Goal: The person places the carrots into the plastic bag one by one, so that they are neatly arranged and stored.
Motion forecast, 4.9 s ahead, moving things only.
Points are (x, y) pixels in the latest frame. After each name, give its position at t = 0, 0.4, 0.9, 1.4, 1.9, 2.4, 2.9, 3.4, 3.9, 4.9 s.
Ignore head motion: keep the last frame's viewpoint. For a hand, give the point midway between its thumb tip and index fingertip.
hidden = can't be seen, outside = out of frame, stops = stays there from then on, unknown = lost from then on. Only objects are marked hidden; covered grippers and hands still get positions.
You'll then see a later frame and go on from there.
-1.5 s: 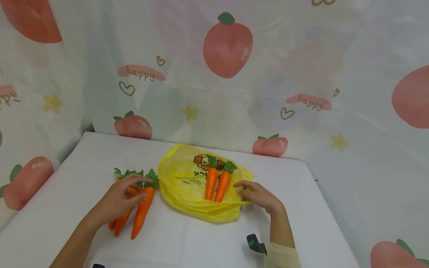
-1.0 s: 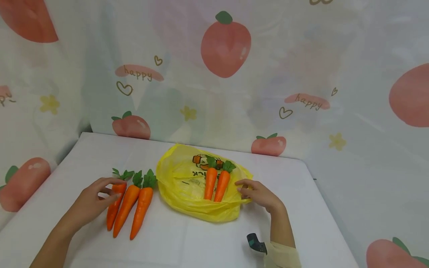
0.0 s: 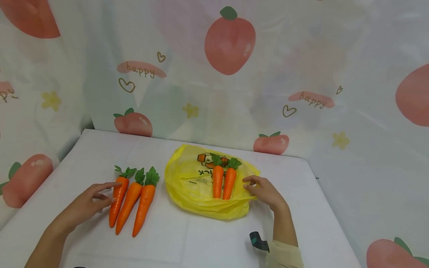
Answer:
orange toy carrot with green leaves: (119, 197) (118, 196) (117, 196) (116, 196) (116, 192) (117, 184) (129, 182) (134, 176) (147, 172) (177, 172)
left hand: (127, 192) (130, 195) (130, 196) (131, 198) (130, 194) (132, 187) (144, 185) (149, 181) (162, 176) (190, 180)

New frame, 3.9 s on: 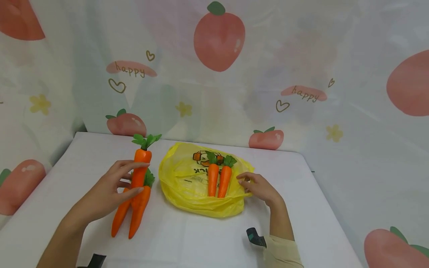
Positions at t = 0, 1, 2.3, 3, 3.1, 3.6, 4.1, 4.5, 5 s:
orange toy carrot with green leaves: (139, 173) (170, 172) (194, 175) (195, 178) (195, 178) (195, 176) (197, 175) (200, 176) (201, 176)
left hand: (155, 177) (183, 179) (206, 178) (209, 180) (209, 179) (209, 177) (210, 175) stops

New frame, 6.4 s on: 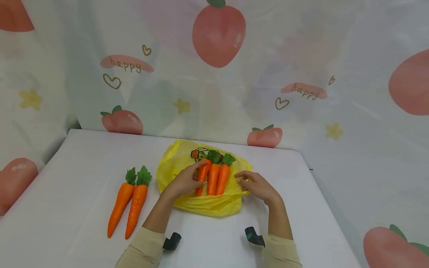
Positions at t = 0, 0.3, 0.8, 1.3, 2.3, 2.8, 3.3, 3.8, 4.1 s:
left hand: (214, 173) (214, 174) (215, 175) (215, 175) (213, 174) (208, 170) (198, 176) (187, 181) (178, 184)

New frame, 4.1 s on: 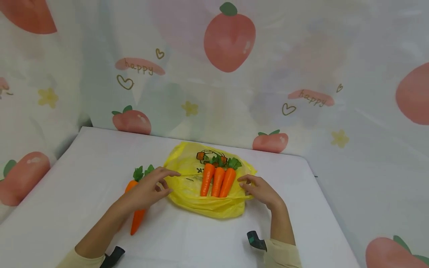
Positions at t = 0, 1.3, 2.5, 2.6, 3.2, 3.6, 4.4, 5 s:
orange toy carrot with green leaves: (130, 188) (130, 188) (124, 202) (124, 202) (122, 199) (124, 194) (128, 188) (132, 189)
left hand: (184, 183) (140, 185) (139, 197) (139, 197) (140, 195) (141, 190) (144, 185) (147, 185)

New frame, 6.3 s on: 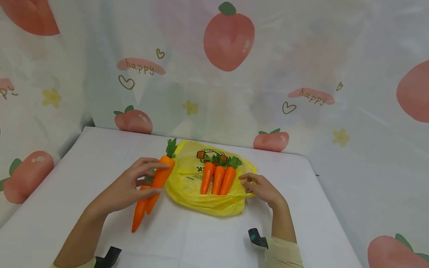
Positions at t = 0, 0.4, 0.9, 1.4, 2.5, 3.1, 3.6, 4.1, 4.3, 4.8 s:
orange toy carrot with green leaves: (160, 179) (172, 178) (181, 176) (190, 175) (193, 175) (195, 174) (197, 173) (199, 171) stops
left hand: (173, 179) (185, 177) (194, 176) (202, 175) (206, 172) (208, 171) (210, 170) stops

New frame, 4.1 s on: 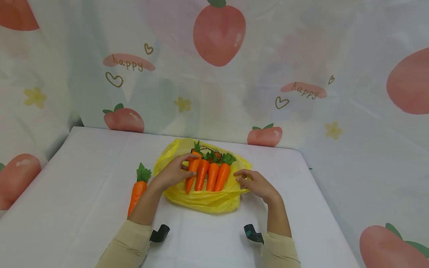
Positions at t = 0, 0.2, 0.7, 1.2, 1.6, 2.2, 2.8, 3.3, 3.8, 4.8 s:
left hand: (206, 165) (206, 166) (206, 165) (203, 168) (202, 168) (202, 168) (202, 167) (200, 164) (201, 165) (193, 172)

